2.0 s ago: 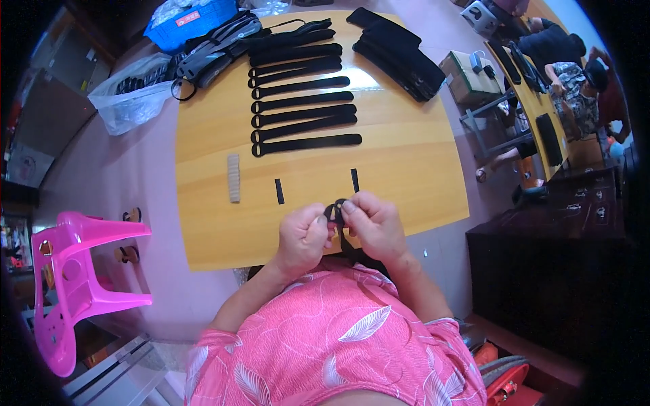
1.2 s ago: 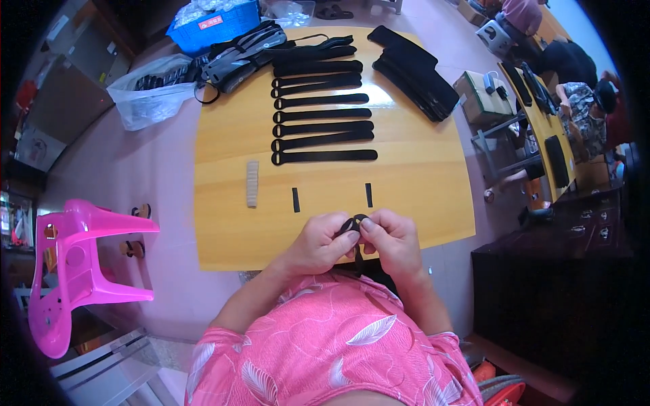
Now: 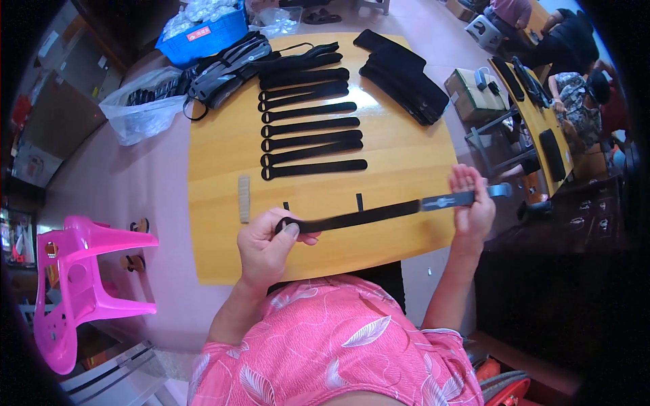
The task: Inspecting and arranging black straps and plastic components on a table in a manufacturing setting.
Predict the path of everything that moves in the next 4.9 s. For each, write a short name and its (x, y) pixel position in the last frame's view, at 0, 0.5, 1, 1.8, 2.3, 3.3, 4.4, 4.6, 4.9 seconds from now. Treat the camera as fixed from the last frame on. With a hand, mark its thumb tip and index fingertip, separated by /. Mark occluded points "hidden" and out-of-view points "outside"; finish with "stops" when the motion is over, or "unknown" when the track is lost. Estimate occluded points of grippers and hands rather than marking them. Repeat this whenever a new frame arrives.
black hook-and-loop strap: (352, 218) (328, 224) (318, 185) stops
black hook-and-loop strap: (464, 198) (381, 218) (367, 182) (358, 189) (343, 244) (352, 265) (356, 266) (353, 266) (350, 267)
black hook-and-loop strap: (464, 198) (381, 218) (367, 182) (358, 189) (343, 244) (352, 265) (356, 266) (353, 266) (350, 267)
left hand: (282, 224)/(291, 219) (293, 225)/(294, 225) (278, 193)/(268, 193) (292, 199)/(285, 190) (311, 230)/(318, 226) (332, 247)/(333, 245) (335, 248)/(332, 245) (333, 248)/(333, 245) (330, 243)/(333, 240)
right hand: (489, 178)/(475, 172) (367, 229)/(361, 216) (360, 182)/(362, 177) (362, 202)/(362, 180) (344, 246)/(341, 222) (344, 244)/(345, 237) (348, 246)/(345, 243) (345, 246)/(343, 241) (344, 242)/(343, 238)

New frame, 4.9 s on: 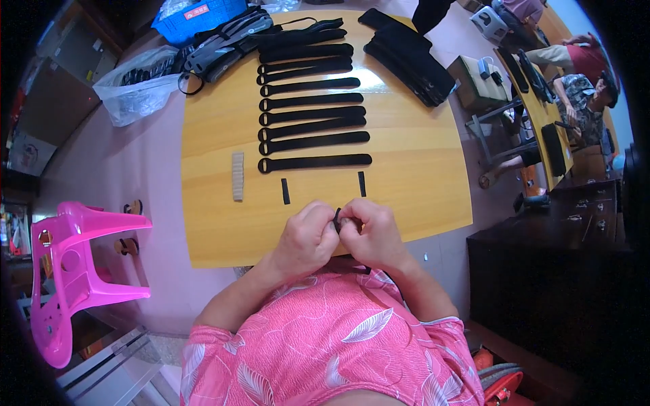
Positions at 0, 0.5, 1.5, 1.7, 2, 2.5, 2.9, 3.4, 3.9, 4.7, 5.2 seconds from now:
black hook-and-loop strap: (350, 250) (356, 251) (354, 254) (355, 254) (352, 254) (354, 256) (355, 257) (352, 256) (331, 214) (367, 210) (309, 250)
black hook-and-loop strap: (350, 250) (356, 251) (354, 253) (355, 254) (352, 253) (354, 255) (355, 255) (352, 254) (334, 216) (420, 174) (540, 205)
left hand: (330, 223)/(333, 220) (330, 228)/(333, 227) (336, 232)/(334, 230) (337, 231)/(336, 230) (320, 219)/(324, 217) (331, 233)/(334, 232) (332, 232)/(331, 233) (336, 229)/(336, 234) (298, 196)/(307, 197) (345, 224)/(348, 234) (295, 259)/(295, 262)
right hand: (344, 222)/(344, 218) (341, 225)/(343, 228) (343, 226)/(343, 224) (343, 228)/(344, 225) (341, 231)/(341, 235) (341, 234)/(346, 230) (353, 229)/(351, 233) (346, 228)/(344, 235) (359, 209)/(354, 197) (447, 152)/(430, 157) (527, 190)/(525, 191)

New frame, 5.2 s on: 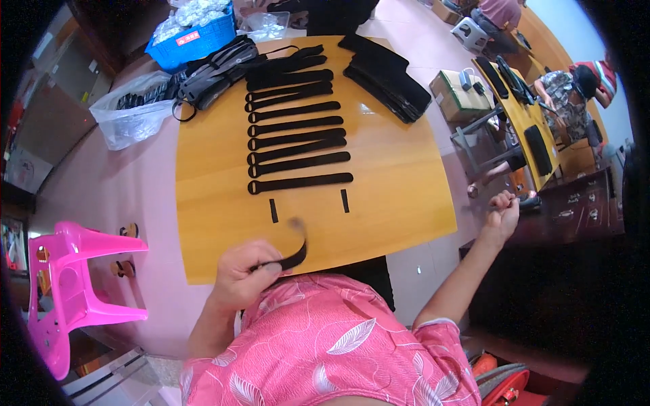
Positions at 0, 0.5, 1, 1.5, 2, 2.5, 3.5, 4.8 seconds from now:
black hook-and-loop strap: (295, 259) (277, 250) (219, 178) (214, 160) (212, 151) stops
black hook-and-loop strap: (524, 204) (335, 245) (310, 222) (426, 166) (415, 178) stops
left hand: (284, 268)/(283, 271) (244, 245)/(246, 244) (212, 140)/(211, 137) (214, 126)/(210, 112) (238, 197)/(243, 182) (239, 204)/(244, 189) (232, 176)/(240, 172) (243, 159)/(250, 139)
right hand: (510, 191)/(507, 192) (319, 265)/(316, 251) (305, 235)/(302, 231) (421, 173)/(422, 161) (402, 168)/(410, 157) (405, 169)/(412, 157) (404, 169)/(408, 160) (398, 170)/(405, 165)

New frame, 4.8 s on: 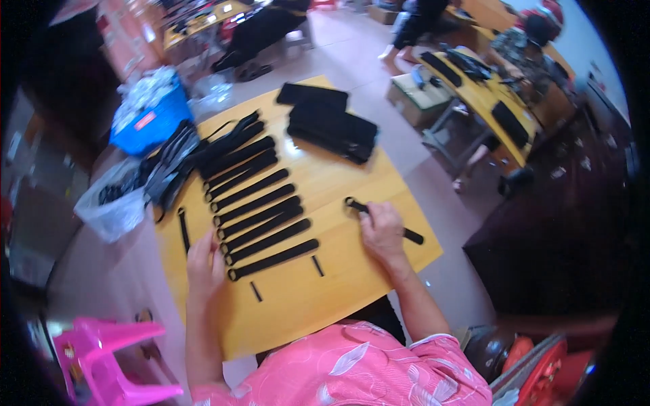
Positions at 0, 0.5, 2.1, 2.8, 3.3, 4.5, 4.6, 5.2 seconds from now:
black hook-and-loop strap: (384, 220) (382, 224) (384, 222) (297, 306) (298, 310) (295, 302) (294, 300) (290, 287)
left hand: (213, 254)/(212, 235) (267, 325)/(269, 319) (277, 285)/(270, 270) (262, 316)/(258, 304) (267, 324)/(264, 313) (270, 322)/(271, 318) (268, 321)/(268, 317) (250, 306)/(251, 305)
right hand: (363, 217)/(369, 209) (359, 219)/(366, 212) (368, 217)/(371, 206) (304, 314)/(294, 296) (305, 303)/(297, 289) (284, 302)/(271, 285) (288, 306)/(275, 289) (331, 270)/(329, 270)

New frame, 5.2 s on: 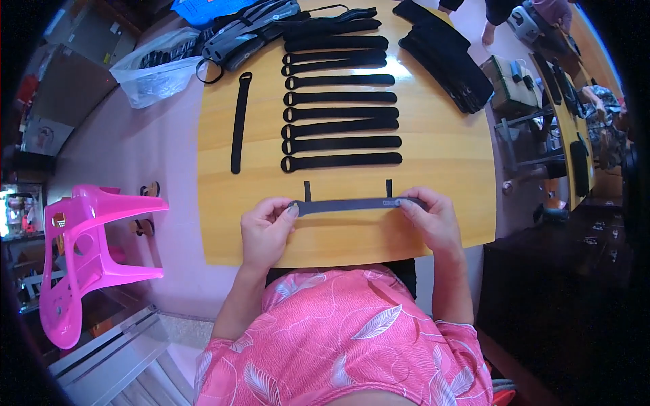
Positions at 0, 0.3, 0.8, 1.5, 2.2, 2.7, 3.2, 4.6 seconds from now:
black hook-and-loop strap: (351, 204) (348, 186) (351, 181) (351, 180) (351, 180) (352, 181) (349, 180) (357, 181)
left hand: (294, 208)/(295, 207) (292, 191)/(291, 188) (297, 185)/(292, 190) (297, 184)/(290, 191) (295, 184)/(288, 190) (298, 184)/(291, 191) (298, 183)/(290, 190) (320, 215)/(316, 187)
right hand: (403, 204)/(400, 203) (405, 187)/(407, 186) (408, 177)/(409, 182) (407, 176)/(408, 180) (405, 177)/(409, 179) (408, 177)/(411, 181) (405, 178)/(409, 182) (331, 214)/(334, 184)

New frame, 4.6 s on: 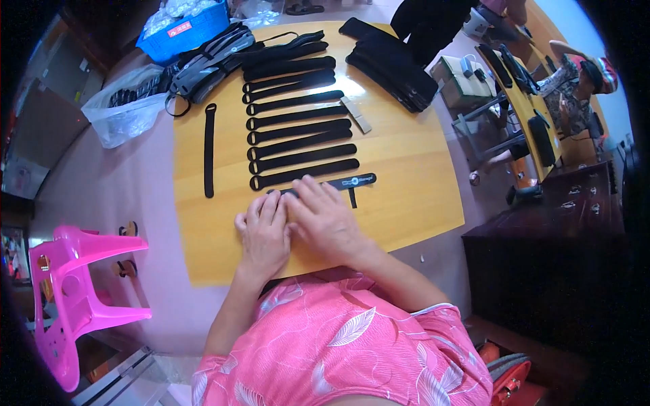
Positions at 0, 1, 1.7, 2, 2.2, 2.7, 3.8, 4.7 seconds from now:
black hook-and-loop strap: (306, 173) (302, 175) (293, 166) (294, 160) (299, 153) (303, 224) (321, 202) (322, 200)
left hand: (292, 226)/(285, 200) (254, 192)/(251, 182) (244, 184)/(244, 182) (233, 185)/(238, 180) (239, 188)/(242, 177) (242, 238)/(245, 235) (267, 211)/(269, 211) (268, 207)/(268, 208)
right hand: (302, 222)/(300, 194) (347, 176)/(349, 176) (332, 171)/(334, 169) (337, 167)/(339, 163) (341, 173)/(342, 168) (362, 219)/(353, 210) (378, 188)/(376, 190) (376, 184)/(376, 191)

